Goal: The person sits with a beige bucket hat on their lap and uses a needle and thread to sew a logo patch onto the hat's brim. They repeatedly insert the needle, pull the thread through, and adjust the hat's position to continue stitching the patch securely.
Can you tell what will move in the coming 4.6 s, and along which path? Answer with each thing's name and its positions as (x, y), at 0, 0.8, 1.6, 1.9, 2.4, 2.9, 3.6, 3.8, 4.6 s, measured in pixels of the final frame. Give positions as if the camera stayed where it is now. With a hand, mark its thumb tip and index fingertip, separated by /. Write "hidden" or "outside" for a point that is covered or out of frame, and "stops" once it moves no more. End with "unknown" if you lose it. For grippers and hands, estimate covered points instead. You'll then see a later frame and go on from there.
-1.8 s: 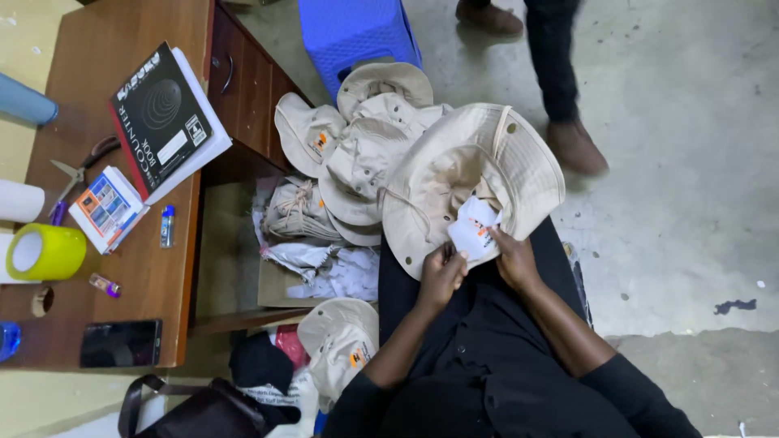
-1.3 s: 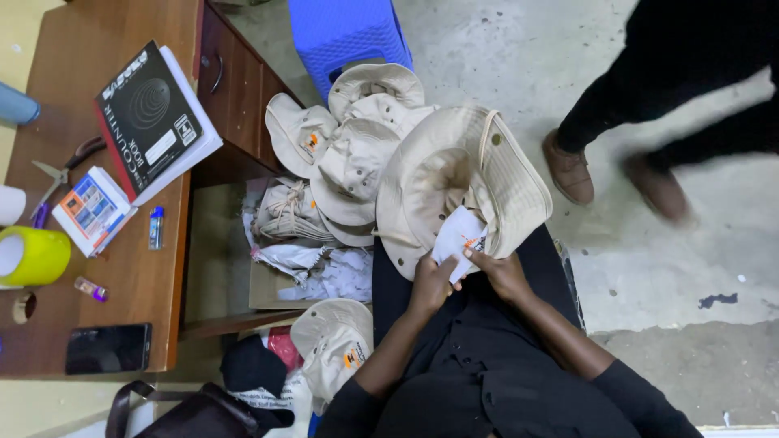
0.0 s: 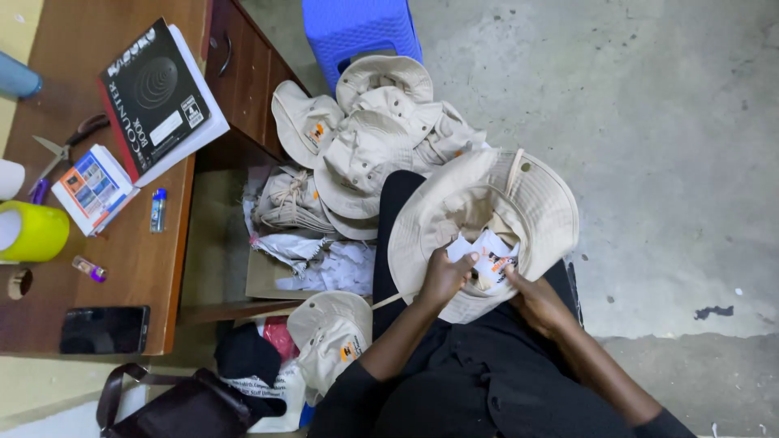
beige bucket hat with orange logo: (483, 231) (477, 236) (477, 226) (462, 243) (466, 238) (465, 246) (464, 240) (461, 236) (469, 235)
white embroidery backing paper: (480, 253) (463, 248) (386, 322) (417, 239) (448, 243) (443, 248) (461, 235) (453, 236) (476, 233)
left hand: (478, 254)/(472, 260) (471, 251)/(468, 244) (375, 314)/(386, 311) (427, 236)/(416, 229) (457, 247)/(448, 240) (438, 246)/(438, 233) (456, 228)/(452, 224) (450, 229)/(445, 231) (485, 252)/(482, 239)
right hand: (503, 261)/(494, 256) (475, 247)/(474, 246) (488, 214)/(487, 223) (447, 250)/(447, 247) (454, 237)/(454, 237) (473, 238)/(465, 231) (470, 257)/(491, 250) (472, 251)/(476, 246) (496, 234)/(490, 231)

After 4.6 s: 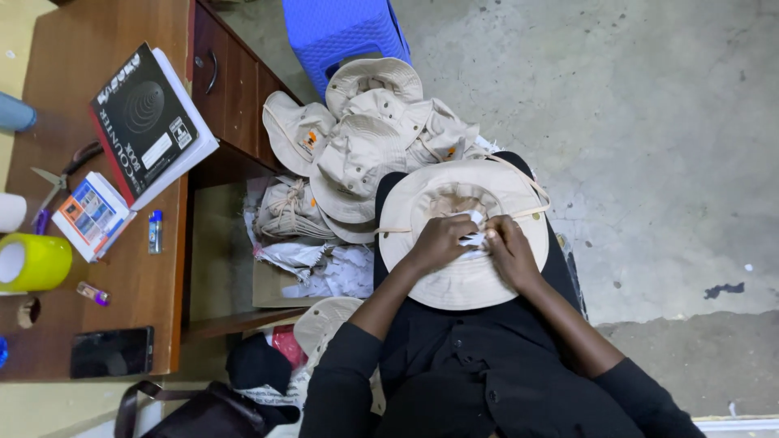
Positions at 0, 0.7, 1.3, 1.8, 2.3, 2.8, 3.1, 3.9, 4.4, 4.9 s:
white embroidery backing paper: (471, 231) (476, 229) (407, 202) (434, 213) (447, 215) (455, 216) (445, 214) (452, 219) (447, 221) (451, 226)
left hand: (481, 249)/(478, 236) (477, 253)/(487, 242) (421, 203)/(411, 189) (449, 217)/(447, 205) (459, 220)/(454, 212) (460, 222)/(463, 204) (455, 213)/(449, 208) (457, 228)/(456, 214) (469, 223)/(467, 215) (462, 214)/(451, 206)
right hand: (490, 231)/(485, 228) (472, 271)/(498, 214) (474, 259)/(482, 231) (463, 218)/(462, 211) (457, 219)/(457, 211) (465, 212)/(464, 213) (468, 205)/(467, 208) (463, 220)/(461, 213) (465, 215)/(465, 214) (481, 248)/(478, 250)

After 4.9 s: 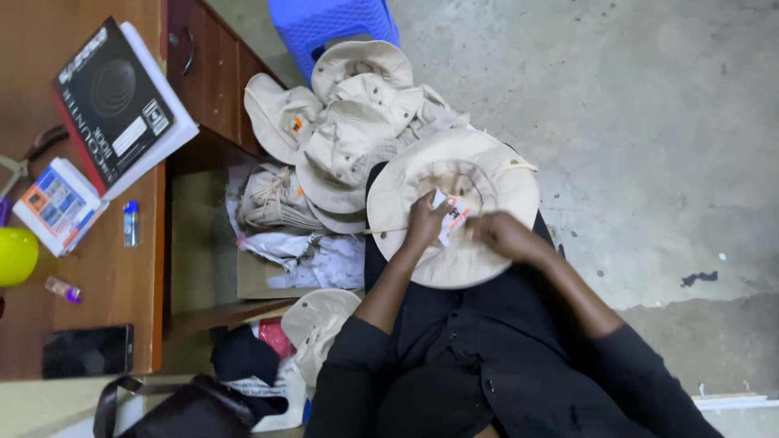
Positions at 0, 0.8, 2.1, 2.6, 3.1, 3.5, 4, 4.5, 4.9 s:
beige bucket hat with orange logo: (453, 207) (453, 205) (454, 201) (455, 203) (443, 196) (470, 129) (445, 222) (423, 225) (287, 342)
white embroidery backing paper: (442, 213) (422, 218) (399, 215) (296, 242) hidden hidden hidden hidden hidden
small dark thread snips: hidden (432, 245) hidden hidden (392, 232) (371, 245) (367, 217) hidden hidden
left hand: (454, 201)/(442, 192) (439, 196)/(449, 192) (407, 218)/(395, 215) (305, 238)/(293, 244) (411, 230)/(415, 222) (394, 227)/(395, 211) (379, 200)/(375, 182) (337, 238)/(338, 236) (244, 385)/(254, 377)
right hand: (474, 235)/(472, 237) (443, 197)/(442, 198) (417, 212)/(408, 210) (443, 253)/(438, 236) (452, 242)/(450, 218) (507, 129)/(480, 135) (484, 202)/(453, 208) (471, 214)/(453, 218) (453, 199)/(443, 210)

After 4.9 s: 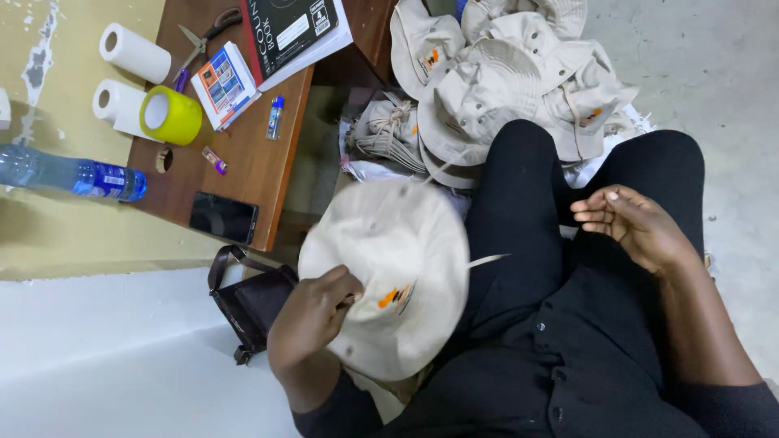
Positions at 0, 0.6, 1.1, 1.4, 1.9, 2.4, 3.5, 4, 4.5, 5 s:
beige bucket hat with orange logo: (383, 277) (421, 308) stops
beige bucket hat with orange logo: (483, 97) (489, 87) (497, 32) (635, 152) (651, 220) (609, 206) (655, 227) (660, 231) (656, 227) (645, 226)
left hand: (343, 301)/(354, 299) (478, 109)/(467, 92) (477, 58)/(475, 58) (560, 100)/(554, 89) (647, 287)/(666, 237) (599, 253)/(597, 184) (595, 304)/(599, 276) (592, 299)/(598, 270) (590, 292)/(595, 267) (585, 295)/(594, 266)
right hand: (607, 194)/(588, 203) (594, 190)/(583, 199) (594, 180)/(582, 181) (650, 181)/(632, 165) (735, 229)/(660, 194) (620, 292)/(633, 212) (630, 276)/(637, 252) (632, 276)/(640, 256) (631, 274)/(638, 250) (622, 276)/(628, 251)

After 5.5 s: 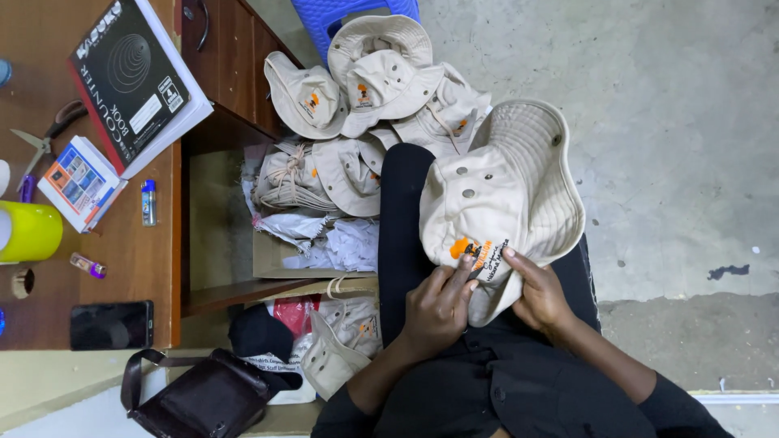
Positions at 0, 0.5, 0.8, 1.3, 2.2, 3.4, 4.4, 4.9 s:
beige bucket hat with orange logo: (500, 208) (495, 204) (488, 204) (484, 204) (476, 206) (479, 206) (491, 207) (490, 208)
left hand: (477, 282)/(473, 257) (450, 278)/(453, 250) (465, 273)/(465, 252) (463, 272)/(469, 251) (454, 270)/(459, 253) (456, 267)/(462, 263) (463, 271)/(474, 253) (465, 274)/(474, 255)
right hand: (501, 251)/(495, 235) (501, 253)/(490, 246) (500, 240)/(479, 244) (498, 242)/(481, 247) (485, 241)/(478, 237) (488, 242)/(481, 241) (484, 251)/(487, 230) (483, 251)/(486, 232)

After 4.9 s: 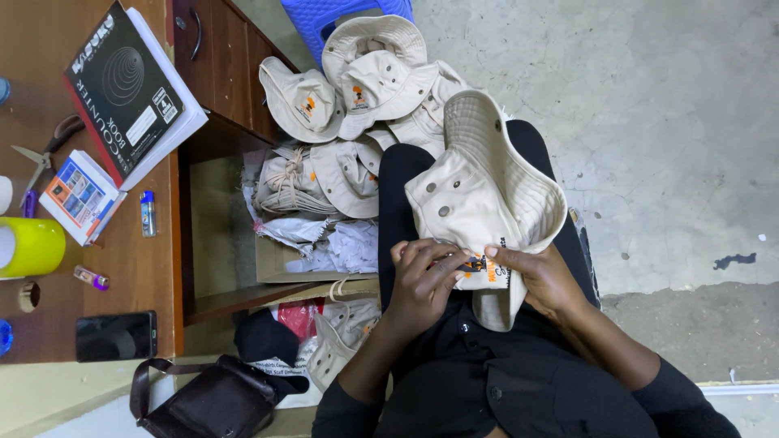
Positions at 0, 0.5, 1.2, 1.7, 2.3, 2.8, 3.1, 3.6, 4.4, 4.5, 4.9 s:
small dark thread snips: (466, 264) (466, 260) (461, 266) (455, 258) (464, 259) (446, 263) (445, 264) (445, 265) (439, 258) stops
left hand: (461, 272)/(470, 252) (464, 269)/(469, 249) (469, 276)/(471, 257) (457, 265)/(456, 247) (464, 263)/(465, 251) (460, 270)/(458, 249) (462, 267)/(464, 248) (462, 267)/(466, 248) (465, 257)/(469, 245) (459, 255)/(464, 243) (457, 252)/(462, 243)

